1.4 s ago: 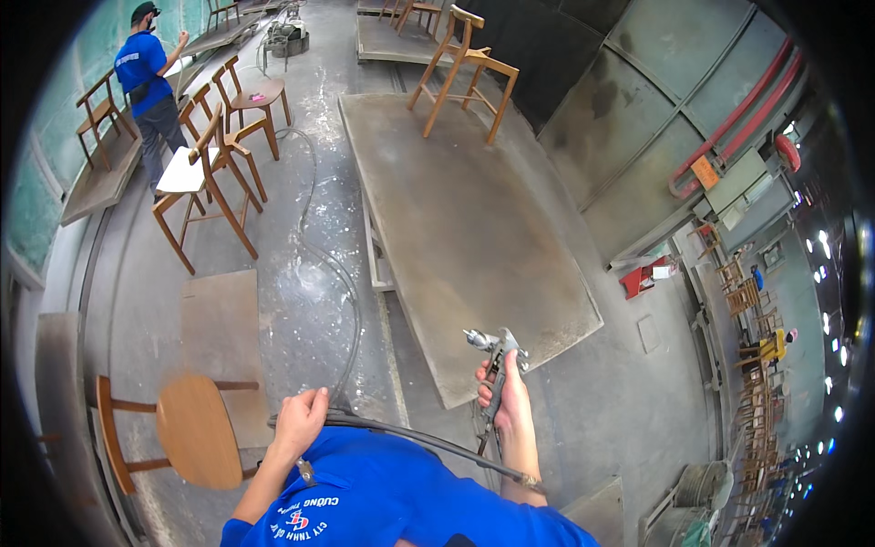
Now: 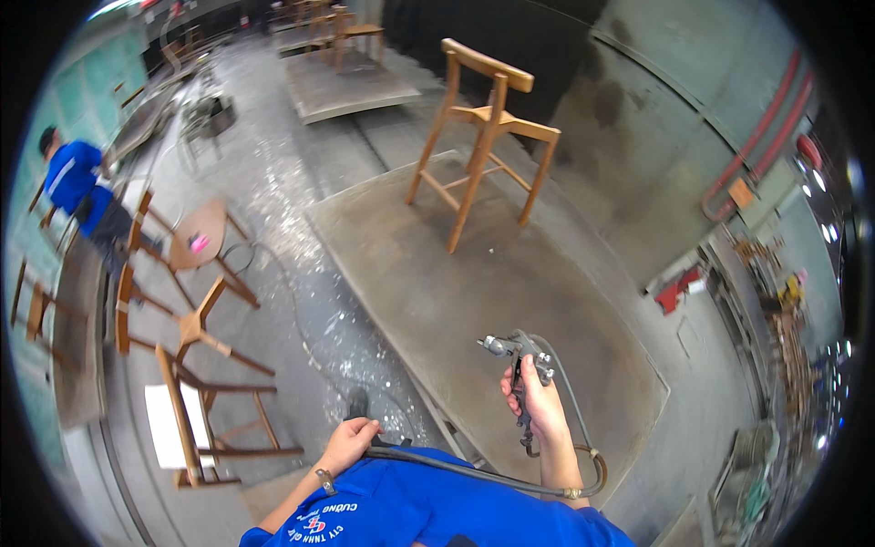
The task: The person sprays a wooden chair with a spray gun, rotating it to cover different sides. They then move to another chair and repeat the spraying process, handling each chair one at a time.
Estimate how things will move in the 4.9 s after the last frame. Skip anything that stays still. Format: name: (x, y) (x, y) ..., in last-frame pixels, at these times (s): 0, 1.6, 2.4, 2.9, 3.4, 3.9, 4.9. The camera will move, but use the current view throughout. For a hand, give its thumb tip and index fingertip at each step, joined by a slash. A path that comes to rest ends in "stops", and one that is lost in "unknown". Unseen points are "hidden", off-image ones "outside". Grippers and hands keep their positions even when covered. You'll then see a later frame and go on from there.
metal spray gun: (524, 362) (412, 360) (385, 417) (395, 409) (395, 402) (396, 391) (389, 384)
tall wooden chair frame: (487, 134) (488, 169) (490, 169) (495, 166) (496, 166) (499, 169) (514, 181)
dark spray hose: (458, 469) (302, 302) (284, 335) (288, 333) (290, 324) (318, 316) (328, 335)
left hand: (376, 423)/(384, 434) (458, 74)/(470, 90) (464, 97)/(467, 89) (468, 99)/(469, 91) (471, 100)/(473, 91) (496, 71)/(499, 58) (501, 61)/(505, 49)
right hand: (529, 354)/(508, 375) (409, 362)/(399, 355) (375, 425)/(378, 406) (384, 417)/(387, 400) (381, 409)/(384, 392) (378, 397)/(383, 391) (384, 383)/(370, 382)

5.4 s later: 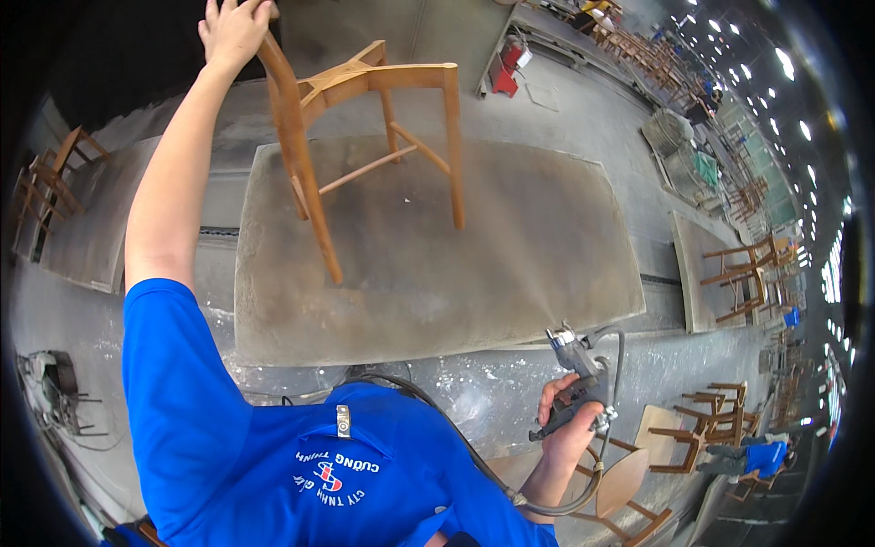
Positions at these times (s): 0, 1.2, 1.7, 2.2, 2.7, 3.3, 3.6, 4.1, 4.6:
metal spray gun: (581, 375) (539, 385) (618, 374) (593, 390) (554, 413) (564, 408) (595, 445) (578, 425) (567, 450)
tall wooden chair frame: (349, 109) hidden (367, 110) (380, 108) (401, 126) (422, 137) (401, 134) (404, 133) (421, 117)
dark spray hose: (462, 440) (469, 432) (462, 427) (465, 436) (455, 465) (464, 482) (476, 493) (479, 487) (461, 498)
right hand: (601, 412)/(560, 384) (561, 390)/(530, 401) (651, 403)/(595, 383) (600, 430)/(570, 395) (562, 418)/(533, 426) (580, 418)/(543, 410) (608, 459)/(576, 434) (588, 436)/(560, 435) (583, 457)/(556, 447)

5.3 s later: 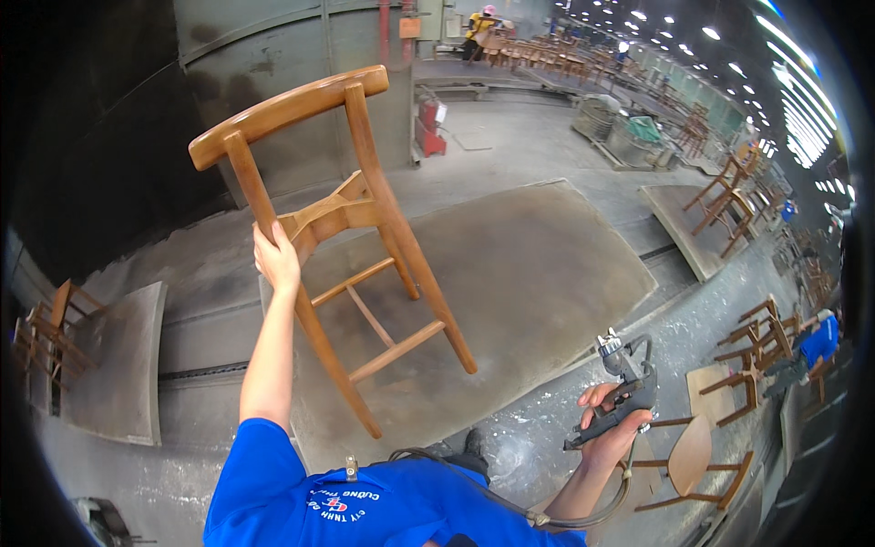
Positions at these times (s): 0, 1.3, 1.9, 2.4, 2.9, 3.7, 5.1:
metal spray gun: (628, 383) (562, 301) (625, 451) (634, 410) (602, 333) (420, 323) (325, 355)
tall wooden chair frame: (339, 226) (365, 228) (362, 240) (348, 199) (349, 199) (353, 197) (364, 198)
dark spray hose: (479, 490) (548, 391) (510, 508) (500, 532) (484, 501) (412, 485) (410, 474)
left hand: (278, 223)/(260, 222) (302, 305)/(293, 311) (354, 336)/(334, 334) (384, 372)/(377, 372) (393, 382)/(388, 379) (403, 382)/(395, 379) (414, 356)/(412, 357)
right hand: (652, 419)/(606, 401) (561, 302)/(556, 316) (642, 461)/(620, 463) (658, 447)/(613, 432) (624, 386)/(577, 359) (412, 366)/(426, 320) (323, 366)/(319, 337)

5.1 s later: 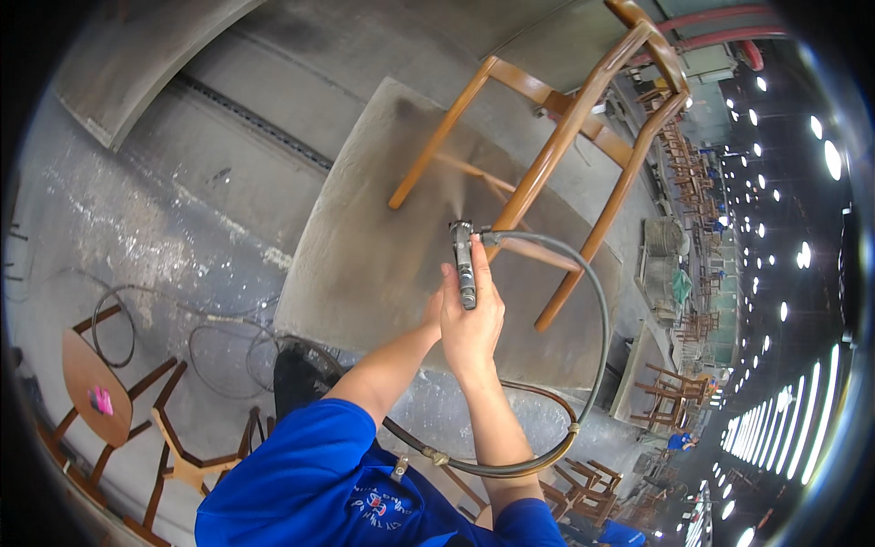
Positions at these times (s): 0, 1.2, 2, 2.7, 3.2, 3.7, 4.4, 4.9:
metal spray gun: (463, 260) (509, 356) (508, 367) (492, 403) (487, 464) (451, 495) outside (556, 500)
tall wooden chair frame: (567, 137) (592, 238) (607, 276) (618, 298) (624, 315) stops
dark spray hose: (485, 469) (465, 439) (473, 432) (451, 447) (449, 493) (317, 457) (405, 528) (492, 527)
left hand: (471, 297)/(459, 290) (481, 268)/(473, 259) (485, 282)/(479, 275) (472, 313)/(466, 306) (425, 326)/(419, 315) (339, 424)/(326, 428) (450, 488)/(424, 489) (511, 490)/(490, 496)
right hand: (449, 268)/(476, 236) (510, 367)/(500, 354) (506, 374)/(503, 364) (489, 407)/(488, 401) (492, 469)/(476, 465) (454, 501)/(441, 491) outside (558, 505)/(542, 506)

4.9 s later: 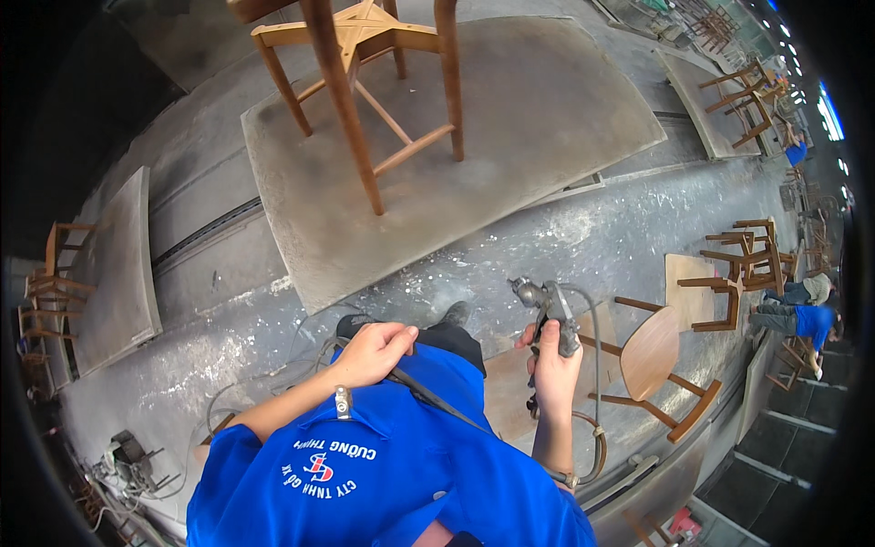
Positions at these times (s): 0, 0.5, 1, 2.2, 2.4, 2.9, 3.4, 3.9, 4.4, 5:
metal spray gun: (550, 312) (569, 249) (732, 164) (769, 333) (749, 339) (770, 276) (616, 275) (643, 278) (675, 193) (607, 111)
tall wooden chair frame: (362, 55) (362, 55) (362, 55) (362, 55) (362, 55) (362, 55) (398, 32) (381, 12) outside (303, 10)
dark spray hose: (437, 403) (486, 370) (571, 338) (576, 370) (580, 362) (512, 311) (447, 315) (458, 294) (534, 234) (498, 191)
left hand: (414, 332)/(405, 355) (455, 301)/(449, 326) (517, 286)/(518, 285) (397, 224)/(408, 232) (331, 265)/(335, 271) (303, 150)/(316, 161) (345, 25)/(359, 37) (361, 31)/(376, 38) (322, 14)/(337, 22) (273, 31)/(291, 29)
right hand: (554, 319)/(534, 335) (575, 259)/(557, 275) (779, 202)/(707, 157) (770, 420)/(765, 314) (763, 419)/(747, 314) (781, 342)/(732, 285) (622, 290)/(605, 283) (670, 295)/(624, 289) (712, 229)/(659, 197) (645, 135)/(597, 114)

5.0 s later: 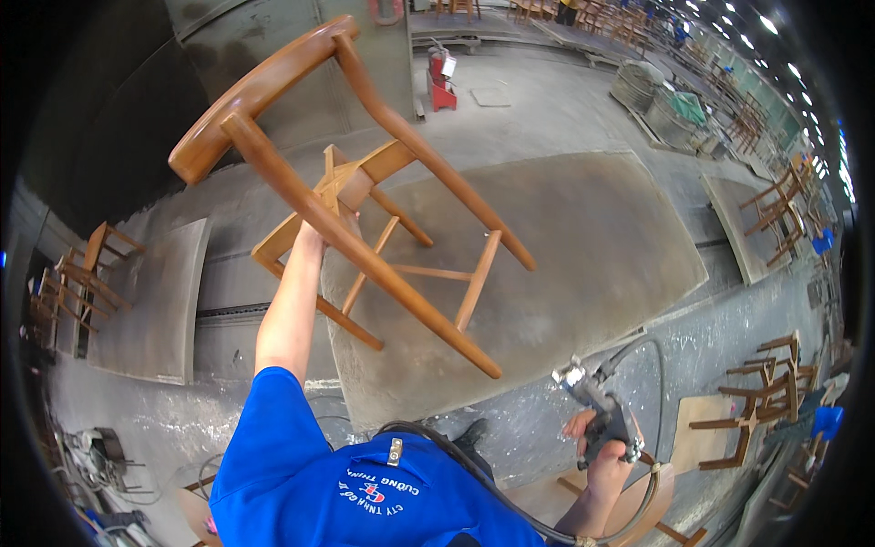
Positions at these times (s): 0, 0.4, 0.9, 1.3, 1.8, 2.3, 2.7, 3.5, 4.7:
metal spray gun: (602, 410) (607, 411) (618, 405) (647, 478) outside (594, 494) (665, 480) (659, 474) (682, 493)
tall wooden chair frame: (349, 198) (329, 188) (345, 198) (468, 213) (515, 212) (518, 204) (519, 206) (468, 226) (574, 304)
dark spray hose: (481, 479) (452, 468) (484, 491) (497, 476) (510, 483) (490, 487) (526, 521) (511, 525) (552, 507)
left hand: (324, 185)/(343, 183) (322, 182)/(340, 180) (317, 194)/(336, 185) (450, 217)/(458, 224) (422, 186)/(410, 194) (456, 236)/(433, 223) (441, 188)/(418, 197) (409, 182)/(398, 164) (411, 180)/(401, 168)
right hand: (615, 457)/(597, 397) (626, 477)/(617, 388) (624, 426)/(600, 421) (661, 489)/(640, 475) outside/(664, 521) (609, 491)/(586, 492) (669, 503)/(648, 483) (637, 517)/(655, 452) (686, 529)/(664, 493)

